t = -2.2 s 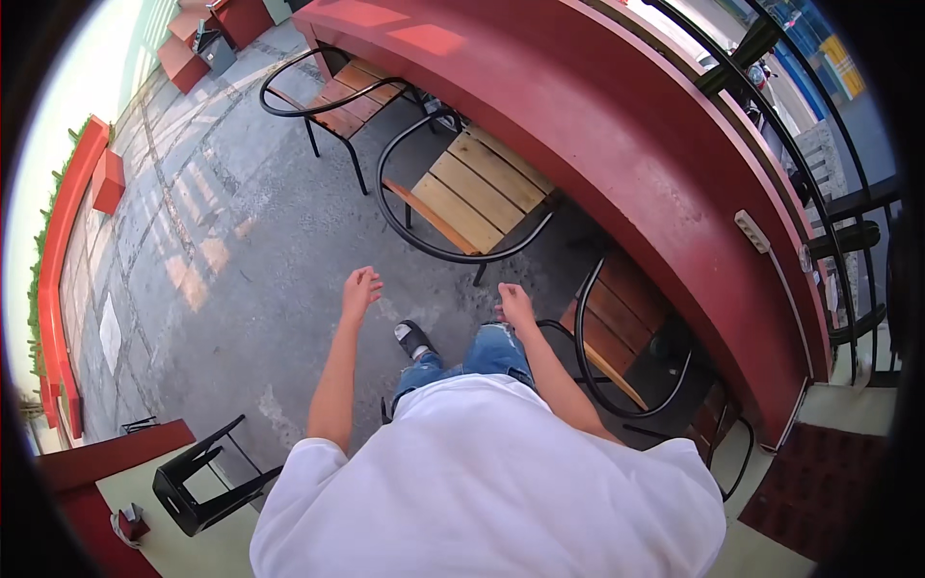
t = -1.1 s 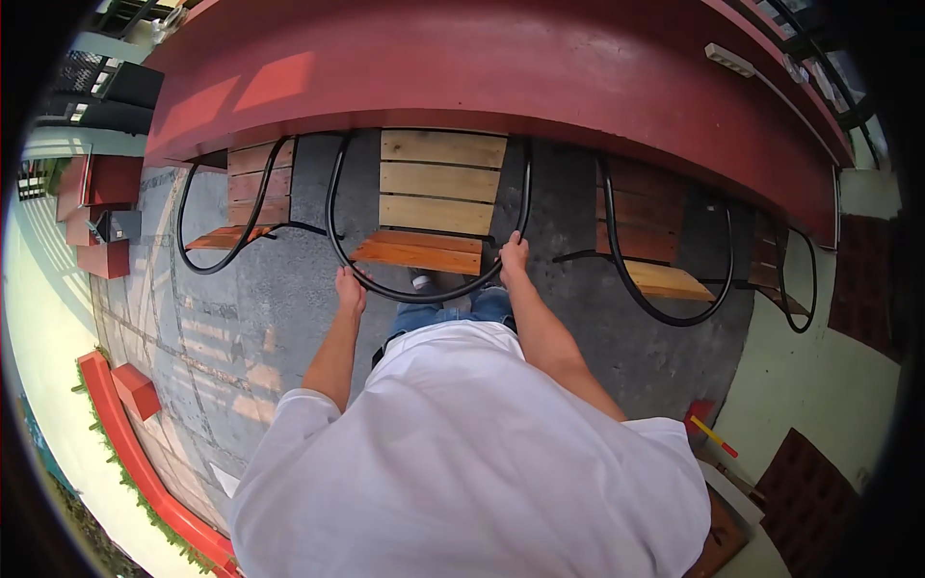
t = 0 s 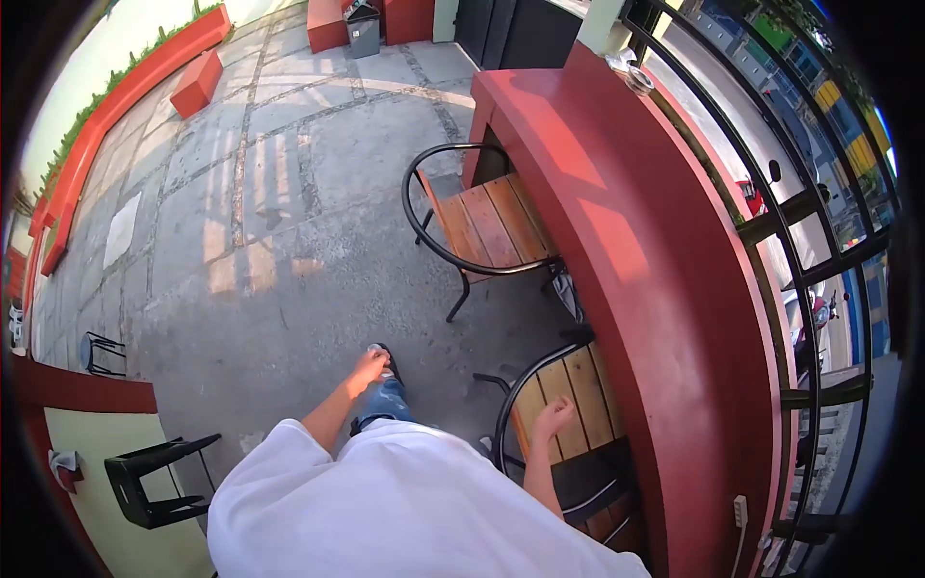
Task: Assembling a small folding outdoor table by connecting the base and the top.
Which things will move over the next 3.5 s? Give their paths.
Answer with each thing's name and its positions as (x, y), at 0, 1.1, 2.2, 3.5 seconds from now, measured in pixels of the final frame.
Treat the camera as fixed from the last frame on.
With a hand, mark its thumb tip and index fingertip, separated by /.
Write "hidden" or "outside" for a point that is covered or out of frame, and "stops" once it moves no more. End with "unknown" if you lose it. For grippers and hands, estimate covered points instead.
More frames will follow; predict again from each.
left hand: (389, 352)/(389, 351) (266, 301)/(267, 308) (204, 285)/(209, 290) (170, 202)/(171, 206)
right hand: (553, 397)/(562, 397) (404, 188)/(408, 177) (234, 168)/(237, 171) (265, 147)/(267, 147)

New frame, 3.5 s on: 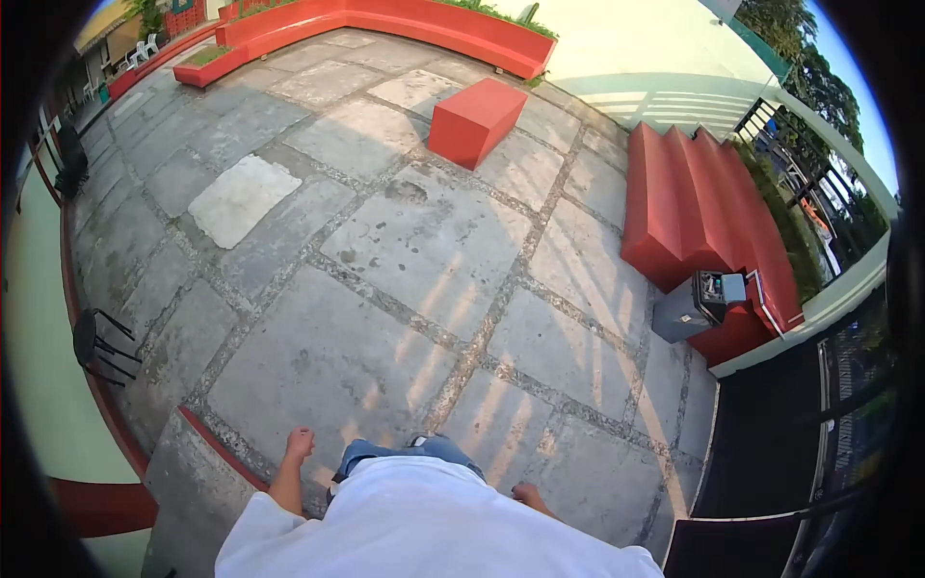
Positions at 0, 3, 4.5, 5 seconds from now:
left hand: (314, 431)/(312, 428) (153, 193)/(154, 195) (139, 88)/(144, 88) (122, 113)/(127, 111)
right hand: (510, 476)/(511, 474) (206, 138)/(208, 141) (143, 90)/(143, 95) (121, 96)/(120, 97)

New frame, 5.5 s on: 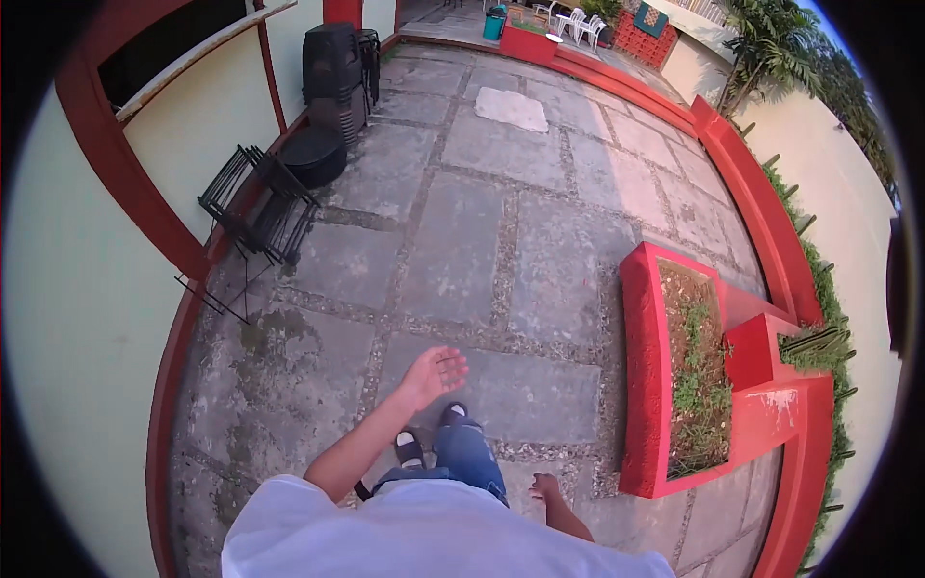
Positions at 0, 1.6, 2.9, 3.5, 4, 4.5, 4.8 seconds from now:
black metal folding table base: (228, 289) (228, 289) (228, 289) (228, 289) (213, 283) (216, 294) (212, 304)
left hand: (431, 351)/(443, 356) (368, 206)/(370, 212) (354, 169)/(355, 173) (347, 173)/(347, 177) (401, 164)/(402, 165) (329, 205)/(331, 209) (323, 199)/(327, 204)
right hand: (519, 471)/(519, 473) (470, 166)/(469, 171) (257, 190)/(246, 192) (251, 197)/(241, 199) (203, 245)/(200, 247) (200, 272)/(197, 271) (194, 287)/(194, 282)

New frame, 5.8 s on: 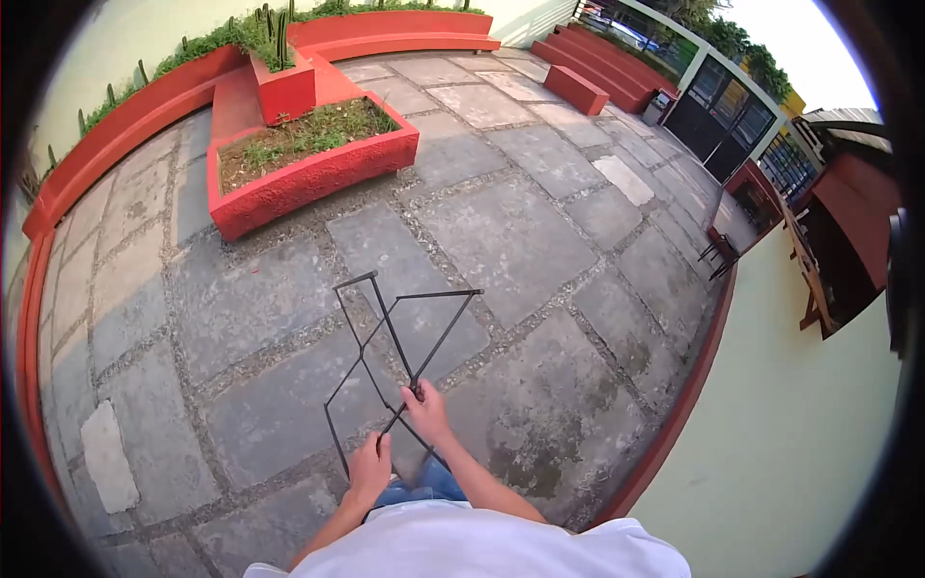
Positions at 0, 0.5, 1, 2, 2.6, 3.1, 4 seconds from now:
black metal folding table base: (390, 368) (310, 348) (275, 319) (333, 229) (240, 204) (165, 196) (102, 208)
left hand: (388, 437)/(382, 436) (310, 402)/(321, 420) (281, 358)/(297, 378) (311, 284)/(309, 306) (238, 238)/(238, 255) (163, 230)/(165, 239) (95, 238)/(99, 245)
right hand: (405, 388)/(406, 389) (346, 365)/(351, 379) (313, 333)/(323, 348) (352, 258)/(355, 275) (274, 214)/(281, 225) (196, 191)/(203, 200) (122, 200)/(129, 203)

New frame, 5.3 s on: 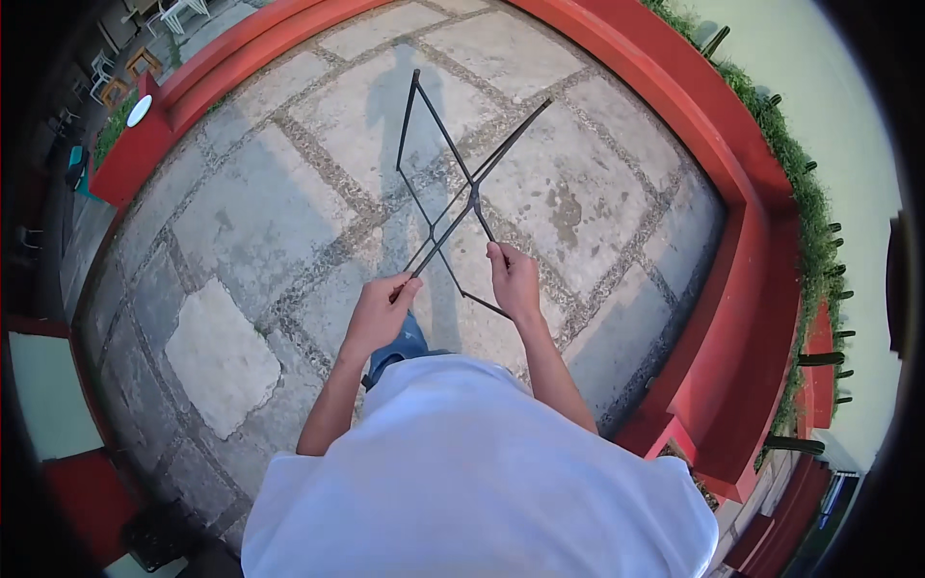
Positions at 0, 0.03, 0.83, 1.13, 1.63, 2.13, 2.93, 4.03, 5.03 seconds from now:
black metal folding table base: (458, 210) (452, 198) (423, 63) (425, 23) outside outside outside outside outside
left hand: (416, 284)/(412, 297) (412, 271)/(407, 284) (381, 84)/(378, 94) (386, 41)/(386, 50) outside/(412, 2) outside outside outside outside
right hand: (494, 250)/(494, 261) (488, 236)/(488, 247) (449, 79)/(450, 90) (446, 34)/(446, 44) (467, 1)/(469, 9) outside outside outside outside

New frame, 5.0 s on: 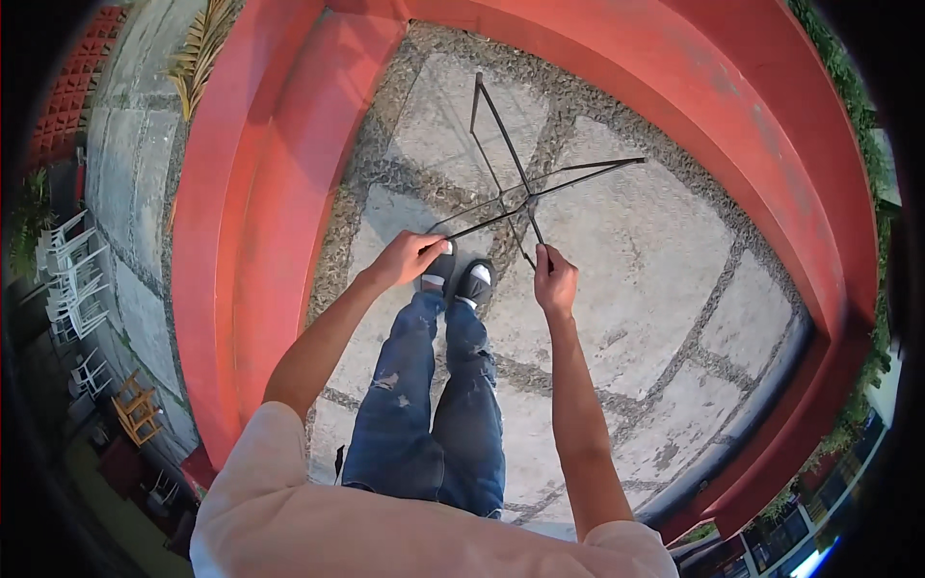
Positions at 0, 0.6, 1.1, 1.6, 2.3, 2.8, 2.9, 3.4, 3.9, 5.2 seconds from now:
black metal folding table base: (520, 199) (510, 194) (508, 198) (513, 206) (593, 258) (574, 247) (568, 233) (560, 235) (552, 239) (558, 184)
left hand: (444, 247)/(444, 242) (445, 232)/(442, 232) (444, 234)/(440, 235) (448, 242)/(434, 247) (532, 290)/(515, 295) (509, 283)/(495, 289) (504, 269)/(489, 276) (496, 266)/(480, 271) (487, 267)/(473, 273) (490, 211)/(476, 216)
right hand: (541, 247)/(540, 252) (535, 235)/(534, 242) (529, 241)/(529, 245) (529, 250)/(530, 257) (595, 304)/(592, 310) (583, 288)/(581, 294) (578, 275)/(576, 283) (570, 280)/(569, 283) (565, 290)/(561, 309) (579, 239)/(575, 264)

